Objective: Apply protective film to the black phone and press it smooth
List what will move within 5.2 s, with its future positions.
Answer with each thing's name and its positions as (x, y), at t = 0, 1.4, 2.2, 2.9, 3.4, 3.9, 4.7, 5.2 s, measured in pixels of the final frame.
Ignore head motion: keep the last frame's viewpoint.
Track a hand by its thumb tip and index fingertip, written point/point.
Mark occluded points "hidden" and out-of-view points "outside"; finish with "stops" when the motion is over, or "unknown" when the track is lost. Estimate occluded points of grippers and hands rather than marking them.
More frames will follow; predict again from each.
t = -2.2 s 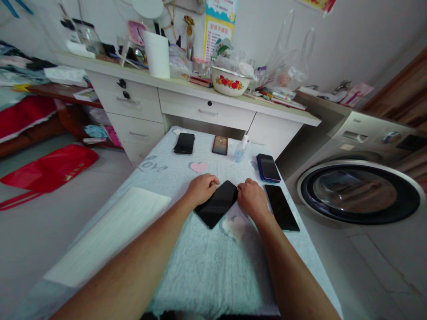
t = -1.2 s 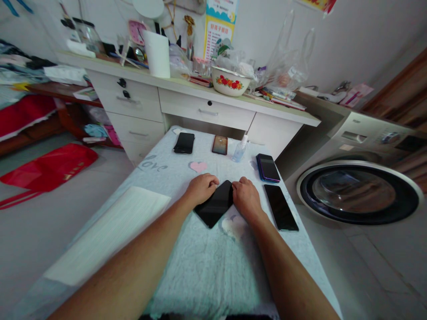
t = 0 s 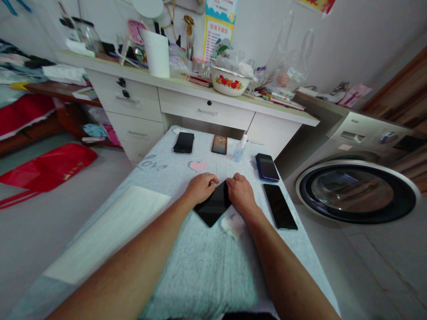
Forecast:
right hand: (229, 183)/(227, 185) (225, 186)/(223, 188) (229, 183)/(227, 186) (226, 184)/(223, 186) (231, 183)/(230, 186) (236, 186)/(234, 190) (240, 189)/(238, 194) (243, 191)/(240, 194)

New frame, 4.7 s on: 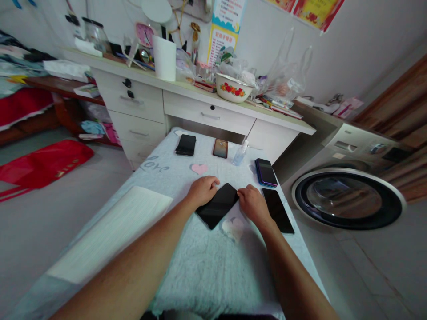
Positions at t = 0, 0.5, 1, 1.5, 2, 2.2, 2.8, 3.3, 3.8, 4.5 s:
small orange scraper: hidden (241, 195) (231, 193) (233, 191) (231, 194) (236, 194) (236, 196) (236, 198) (232, 202) (231, 202)
right hand: (240, 193)/(238, 198) (243, 195)/(240, 198) (233, 194)/(229, 196) (236, 192)/(231, 195) (233, 195)/(229, 196) (238, 194)/(234, 196) (240, 195)/(236, 198) (239, 197)/(236, 199) (235, 201)/(232, 204) (234, 201)/(230, 205)

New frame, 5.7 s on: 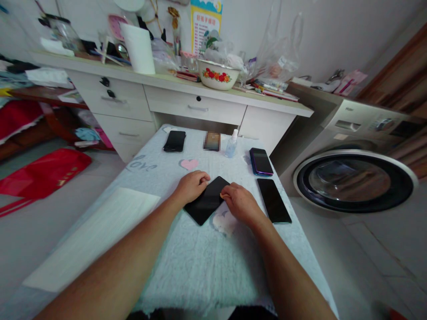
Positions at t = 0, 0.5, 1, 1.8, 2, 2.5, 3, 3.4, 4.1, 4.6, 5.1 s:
small orange scraper: (222, 196) (222, 193) (211, 198) (225, 186) (227, 185) hidden hidden hidden hidden hidden hidden
right hand: (224, 195)/(222, 198) (225, 192)/(222, 196) (213, 198)/(210, 202) (228, 186)/(225, 187) (229, 186)/(226, 186) (228, 184)/(227, 189) (223, 184)/(222, 189) (216, 189)/(213, 193) (227, 182)/(225, 184) (223, 183)/(221, 185) (213, 190)/(210, 190)

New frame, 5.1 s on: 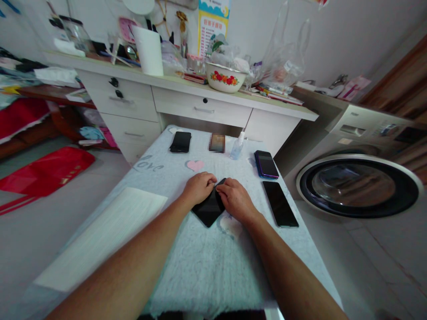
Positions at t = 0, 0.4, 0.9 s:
right hand: (220, 191)/(216, 192) (225, 185)/(223, 187) (233, 182)/(231, 184)

